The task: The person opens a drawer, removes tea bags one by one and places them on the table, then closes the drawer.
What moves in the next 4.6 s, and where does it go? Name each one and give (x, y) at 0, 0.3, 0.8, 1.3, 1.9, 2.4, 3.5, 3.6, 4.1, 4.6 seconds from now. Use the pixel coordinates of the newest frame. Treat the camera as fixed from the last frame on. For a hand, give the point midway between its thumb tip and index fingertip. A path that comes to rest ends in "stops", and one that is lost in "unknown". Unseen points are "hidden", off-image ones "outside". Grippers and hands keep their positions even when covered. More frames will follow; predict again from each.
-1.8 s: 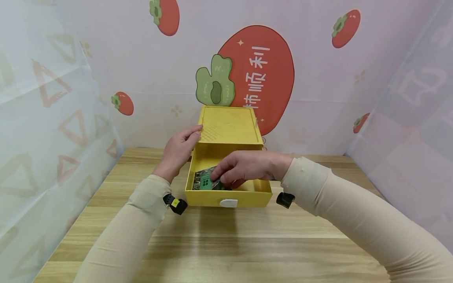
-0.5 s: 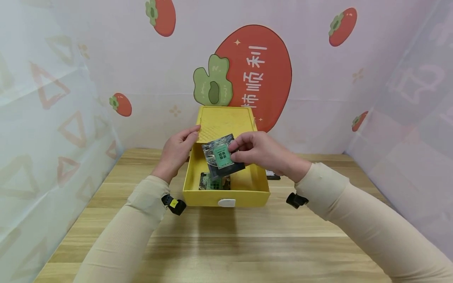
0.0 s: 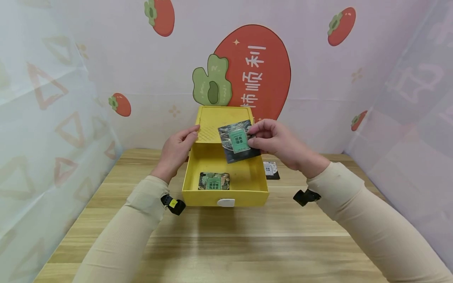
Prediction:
dark tea bag with teal-green label: (239, 141) (256, 132) (280, 129) (283, 137) (285, 148) (287, 157) (287, 169) stops
right hand: (246, 138) (265, 126) (284, 129) (287, 139) (288, 150) (291, 159) (294, 178) stops

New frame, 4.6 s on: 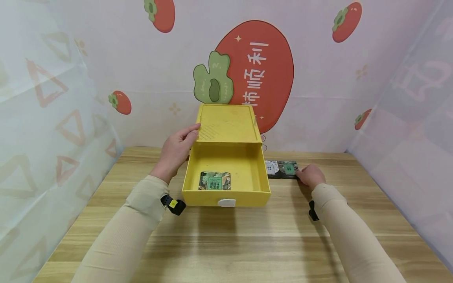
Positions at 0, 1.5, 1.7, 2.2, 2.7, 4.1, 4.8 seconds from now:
right hand: (297, 179) (291, 137) (285, 132) (246, 148) (225, 169) (217, 176) (221, 185)

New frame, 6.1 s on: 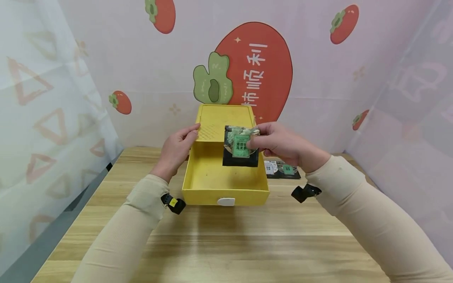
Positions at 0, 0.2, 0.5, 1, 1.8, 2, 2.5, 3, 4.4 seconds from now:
patterned tea bag with bright green label: (241, 146) (250, 139) (269, 130) (288, 133) (302, 145) (306, 149) (310, 156) (312, 167) (308, 168)
right hand: (246, 144) (253, 136) (268, 126) (287, 132) (303, 149) (306, 153) (315, 160) (321, 171) (319, 174)

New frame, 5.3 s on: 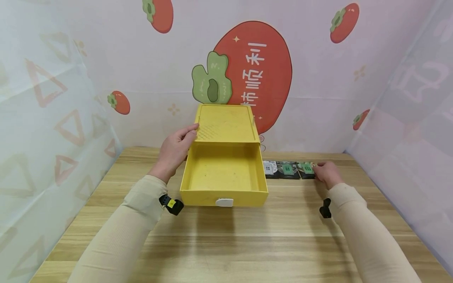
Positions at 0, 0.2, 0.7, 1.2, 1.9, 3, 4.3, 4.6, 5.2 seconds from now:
yellow drawer with white handle: (224, 181) (224, 181) (224, 181) (224, 181) (224, 181) (224, 181) (225, 166) (225, 161) (226, 154)
right hand: (314, 166) (308, 162) (295, 150) (279, 143) (247, 159) (216, 203) (219, 182) (218, 174) (218, 160)

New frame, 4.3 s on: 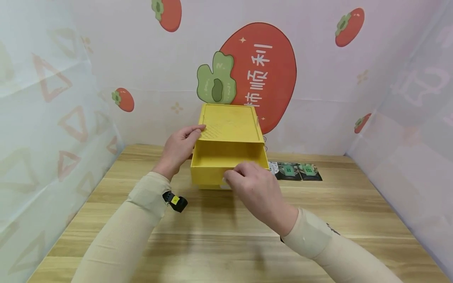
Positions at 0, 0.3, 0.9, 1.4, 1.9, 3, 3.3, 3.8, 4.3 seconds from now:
yellow drawer with white handle: (229, 166) (229, 161) (230, 154) stops
right hand: (224, 181) (223, 173) (223, 159) (223, 156) (223, 153) (223, 153) (224, 153) (225, 166) (226, 168)

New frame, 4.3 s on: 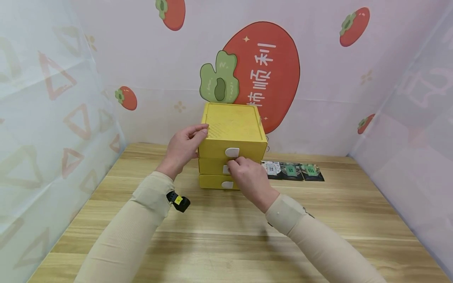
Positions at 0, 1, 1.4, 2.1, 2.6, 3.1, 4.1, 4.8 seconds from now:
yellow drawer with white handle: (228, 167) (229, 171) (230, 172) (230, 177) (230, 181) (230, 185) (230, 191) (230, 193)
right hand: (228, 167) (227, 171) (227, 174) (225, 185) (226, 193) (226, 201) (226, 211) (226, 217)

